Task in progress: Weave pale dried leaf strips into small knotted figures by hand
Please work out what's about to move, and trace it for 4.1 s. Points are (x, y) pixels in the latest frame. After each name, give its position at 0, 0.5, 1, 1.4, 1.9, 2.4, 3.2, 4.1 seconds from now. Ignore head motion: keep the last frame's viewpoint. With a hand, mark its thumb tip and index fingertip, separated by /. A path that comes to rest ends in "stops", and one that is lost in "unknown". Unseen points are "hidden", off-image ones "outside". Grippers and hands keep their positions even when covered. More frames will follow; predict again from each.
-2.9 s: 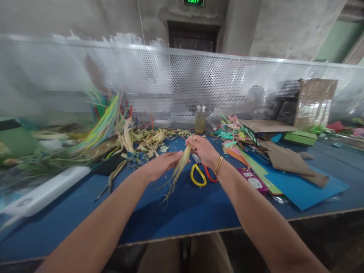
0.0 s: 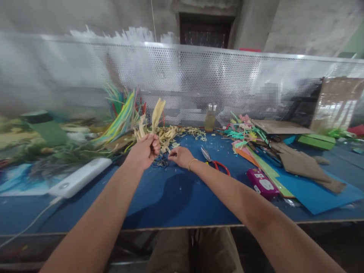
bundle of pale dried leaf strips: (155, 127) (181, 132) (191, 136) (184, 135) (191, 153) (186, 152) (174, 134) (181, 130)
left hand: (156, 135)/(156, 138) (181, 141)/(179, 145) (187, 146)/(186, 153) (181, 146)/(180, 150) (183, 157)/(180, 163) (177, 156)/(169, 161) (170, 141)/(171, 146) (175, 145)/(169, 152)
right hand: (169, 158)/(168, 159) (200, 136)/(200, 139) (194, 150)/(194, 145) (189, 154)/(189, 151) (203, 143)/(204, 143) (206, 145)/(209, 146) (190, 157)/(190, 156) (197, 144)/(197, 145)

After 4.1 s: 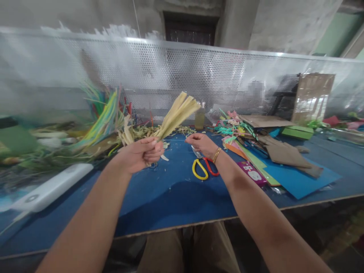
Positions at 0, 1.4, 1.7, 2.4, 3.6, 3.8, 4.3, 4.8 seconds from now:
bundle of pale dried leaf strips: (167, 127) (171, 136) (169, 148) (170, 125) (171, 131) (174, 133) (179, 140) (178, 142)
thin blue string: hidden hidden hidden (173, 161) (169, 144) (171, 143) (178, 143) (176, 146)
left hand: (160, 143)/(155, 151) (163, 144)/(163, 150) (161, 152)/(159, 157) (169, 138)/(168, 145) (169, 143)/(169, 147) (171, 144)/(173, 146) (173, 144)/(178, 145) (171, 145)/(168, 154)
right hand: (185, 141)/(186, 143) (172, 148)/(173, 152) (188, 139)/(189, 140) (178, 159)/(180, 160) (171, 145)/(172, 150) (174, 143)/(173, 145) (177, 142)/(181, 145) (177, 147)/(180, 149)

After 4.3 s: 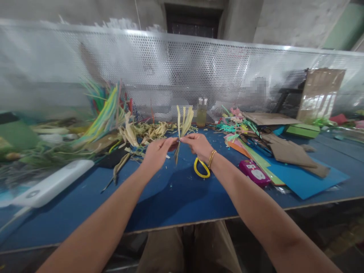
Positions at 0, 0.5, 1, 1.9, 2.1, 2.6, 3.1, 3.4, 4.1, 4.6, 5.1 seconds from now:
bundle of pale dried leaf strips: (180, 136) (180, 139) (176, 141) (177, 141) (176, 140) (176, 138) (173, 145) stops
thin blue string: (179, 140) (177, 143) (176, 146) (176, 144) (176, 145) (176, 143) (178, 145) stops
left hand: (175, 140)/(180, 142) (172, 142)/(170, 151) (178, 146)/(176, 147) (179, 148)/(176, 149) (178, 147)/(175, 147) (177, 149)/(176, 146) (173, 145)/(177, 140) (174, 144)/(177, 137) (174, 145)/(176, 136) (173, 146)/(174, 142) (174, 145)/(175, 142)
right hand: (178, 139)/(182, 142) (178, 144)/(182, 146) (180, 148)/(179, 153) (179, 144)/(179, 146) (180, 145)/(181, 147) (181, 143)/(174, 142) (178, 146)/(176, 148) (176, 147)/(174, 147) (177, 146)/(177, 146) (181, 146)/(181, 147) (176, 147)/(177, 148)

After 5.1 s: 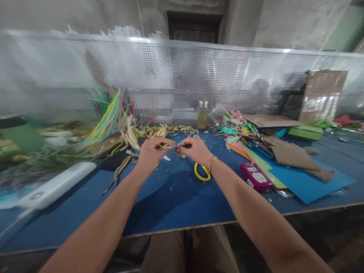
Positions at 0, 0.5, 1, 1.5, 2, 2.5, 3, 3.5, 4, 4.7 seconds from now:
bundle of pale dried leaf strips: (174, 148) (178, 147) (177, 144) (171, 148) (175, 145) (176, 151) (176, 161) (180, 162) (179, 153) (166, 137)
left hand: (174, 148)/(175, 145) (174, 151)/(170, 152) (173, 146)/(168, 145) (172, 145)/(167, 145) (166, 140)/(163, 140) (146, 134)/(161, 134) (168, 170)/(168, 170) (165, 184)/(167, 181) (183, 152)/(177, 159) (173, 143)/(170, 147)
right hand: (176, 150)/(177, 150) (185, 141)/(188, 142) (181, 141)/(186, 144) (180, 141)/(182, 144) (183, 139)/(185, 142) (182, 145)/(181, 146) (179, 157)/(180, 158) (182, 156)/(183, 157) (184, 147)/(185, 149) (177, 146)/(181, 145)

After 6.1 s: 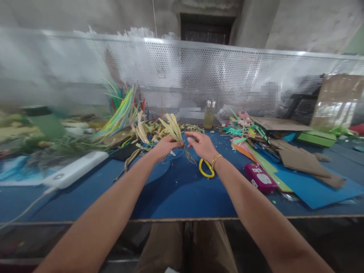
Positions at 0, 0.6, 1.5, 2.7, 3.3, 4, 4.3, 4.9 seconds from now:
bundle of pale dried leaf strips: (180, 140) (182, 139) (185, 146) (189, 145) (189, 145) (183, 148) (186, 150) (186, 151)
left hand: (185, 144)/(184, 146) (188, 145)/(185, 148) (179, 137)/(178, 142) (174, 135)/(172, 135) (189, 146)/(187, 148) (188, 144)/(187, 148) (190, 152)/(189, 154) (188, 148)/(187, 153)
right hand: (189, 140)/(183, 135) (186, 147)/(186, 150) (181, 150)/(184, 155) (187, 147)/(188, 150) (187, 149)/(188, 152) (189, 144)/(193, 149) (189, 146)/(190, 149) (188, 148)/(183, 146)

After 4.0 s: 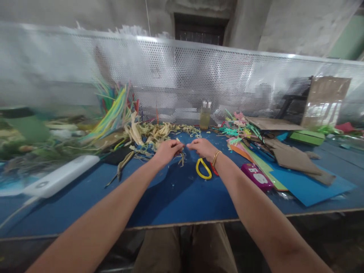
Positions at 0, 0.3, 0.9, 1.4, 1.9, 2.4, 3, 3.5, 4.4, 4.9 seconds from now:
left hand: (185, 146)/(184, 150) (187, 154)/(186, 156) (185, 150)/(184, 154) (182, 149)/(183, 152) (181, 148)/(184, 148) (185, 154)/(184, 145) (179, 150)/(182, 150) (180, 153)/(181, 153) (182, 151)/(182, 151) (178, 142)/(175, 144)
right hand: (186, 146)/(189, 150) (186, 148)/(187, 151) (185, 150)/(179, 147) (185, 149)/(185, 150) (185, 152)/(182, 150) (184, 150)/(185, 153) (183, 151)/(185, 154) (184, 150)/(184, 153) (184, 150)/(184, 153) (189, 146)/(191, 150)

